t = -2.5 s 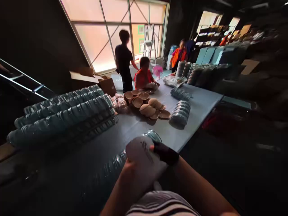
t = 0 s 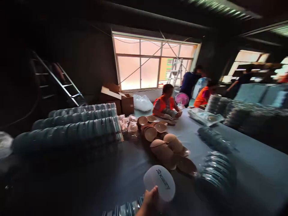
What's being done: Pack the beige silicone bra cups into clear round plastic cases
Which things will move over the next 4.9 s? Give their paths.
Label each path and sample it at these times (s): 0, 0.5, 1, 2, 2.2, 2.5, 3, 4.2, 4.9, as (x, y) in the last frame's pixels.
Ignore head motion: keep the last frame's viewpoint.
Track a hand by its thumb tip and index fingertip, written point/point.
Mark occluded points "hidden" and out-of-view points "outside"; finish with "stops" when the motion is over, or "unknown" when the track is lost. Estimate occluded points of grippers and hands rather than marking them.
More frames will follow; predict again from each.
stack of white oval Sbeauty labels: hidden (161, 180) (156, 184) (143, 180) (143, 182) (143, 183) (143, 183) (126, 185) (128, 191)

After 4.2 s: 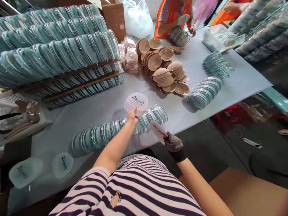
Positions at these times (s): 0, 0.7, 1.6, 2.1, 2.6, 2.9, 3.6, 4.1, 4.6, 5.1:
stack of white oval Sbeauty labels: (136, 103) (138, 106) (137, 107) (133, 113) (128, 108) (129, 109) (126, 110) (121, 118) (118, 113) (119, 114)
white oval Sbeauty label: (158, 132) (148, 123) hidden hidden hidden hidden hidden hidden hidden hidden
white oval Sbeauty label: hidden hidden hidden (138, 110) (145, 136) (142, 129) hidden hidden hidden hidden
white oval Sbeauty label: hidden hidden hidden hidden hidden hidden hidden (128, 115) (138, 140) (133, 132)
left hand: (136, 106)/(133, 104) (138, 109)/(135, 107) (138, 109)/(134, 106) (137, 116)/(134, 114) (128, 110)/(125, 107) (129, 111)/(126, 108) (127, 112)/(124, 110) (126, 120)/(123, 117) (118, 116)/(115, 113) (119, 117)/(117, 114)
right hand: (165, 134)/(164, 134) (152, 125)/(152, 125) (147, 126)/(146, 129) (143, 117)/(144, 112) (148, 141)/(148, 139) (143, 132)/(144, 131) (138, 129)/(140, 132) (131, 121)/(132, 116) (143, 144)/(145, 142) (134, 134)/(137, 134)

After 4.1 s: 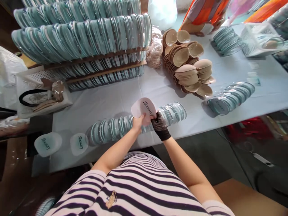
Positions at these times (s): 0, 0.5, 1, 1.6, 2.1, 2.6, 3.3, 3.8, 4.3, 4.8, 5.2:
stack of white oval Sbeauty labels: (141, 110) (137, 106) (138, 107) (138, 107) (139, 107) (140, 108) (128, 107) (130, 109) (130, 109) (128, 112) (124, 109)
white oval Sbeauty label: (148, 109) (155, 136) (150, 126) hidden hidden hidden hidden hidden hidden hidden hidden
white oval Sbeauty label: hidden hidden hidden hidden hidden hidden (148, 137) (142, 130) hidden hidden hidden
white oval Sbeauty label: hidden hidden hidden hidden hidden hidden hidden hidden hidden (132, 110) (141, 116)
left hand: (146, 114)/(143, 110) (137, 108)/(134, 105) (138, 109)/(135, 106) (138, 109)/(134, 106) (139, 110)/(135, 106) (141, 111)/(137, 107) (129, 109)/(126, 106) (130, 111)/(127, 107) (130, 111)/(127, 108) (130, 114)/(127, 110) (128, 112)/(126, 109)
right hand: (152, 115)/(152, 111) (160, 140)/(161, 138) (151, 129)/(153, 129) (148, 128)/(146, 131) (150, 123)/(147, 127) (153, 118)/(154, 114) (152, 140)/(153, 138) (144, 132)/(145, 132) (138, 131)/(135, 133) (137, 115)/(142, 104) (145, 124)/(147, 121)

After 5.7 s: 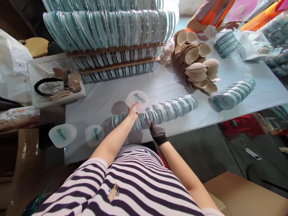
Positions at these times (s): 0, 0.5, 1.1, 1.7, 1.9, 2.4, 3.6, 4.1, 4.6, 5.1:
stack of white oval Sbeauty labels: (137, 101) (138, 102) (138, 103) (134, 106) (131, 103) (131, 104) (133, 111) (121, 106) stops
white oval Sbeauty label: hidden hidden hidden (151, 107) (149, 133) (143, 124) hidden hidden hidden hidden
white oval Sbeauty label: hidden hidden hidden hidden hidden hidden (138, 108) (147, 138) (139, 134) (134, 127)
left hand: (138, 102)/(136, 100) (139, 102)/(135, 100) (140, 104)/(137, 102) (137, 108)/(135, 105) (131, 103)/(129, 101) (131, 105)/(128, 102) (138, 112)/(134, 110) (121, 107)/(118, 105) (122, 105)/(120, 103) (120, 106)/(119, 104)
right hand: (151, 126)/(151, 125) (150, 126)/(149, 126) (148, 123)/(149, 126) (155, 112)/(155, 110) (154, 136)/(153, 133) (144, 128)/(145, 128) (143, 115)/(143, 108) (153, 142)/(152, 138) (143, 138)/(143, 134) (137, 131)/(139, 131)

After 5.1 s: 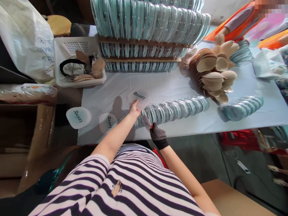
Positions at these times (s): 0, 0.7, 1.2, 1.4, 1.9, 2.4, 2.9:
stack of white oval Sbeauty labels: (138, 98) (139, 99) (141, 100) (145, 102) (139, 101) (135, 102) (135, 101)
white oval Sbeauty label: hidden hidden hidden hidden (160, 108) (141, 125) hidden
left hand: (138, 99)/(136, 97) (138, 100)/(137, 97) (142, 101)/(140, 99) (145, 104)/(143, 101) (140, 104)/(138, 101) (136, 102)/(133, 100) (136, 102)/(133, 100)
right hand: (151, 126)/(152, 126) (146, 125)/(145, 126) (144, 123)/(145, 127) (156, 109)/(156, 106) (159, 116)/(159, 114) (142, 130)/(144, 128) (142, 127)/(140, 127)

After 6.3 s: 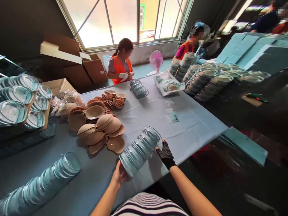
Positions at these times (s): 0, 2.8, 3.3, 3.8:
short row of clear round plastic cases: (140, 151) (151, 117) (144, 113) (137, 108)
left hand: (119, 160)/(124, 161) (140, 111)/(137, 106) (142, 136)/(143, 131) (85, 181)/(87, 175)

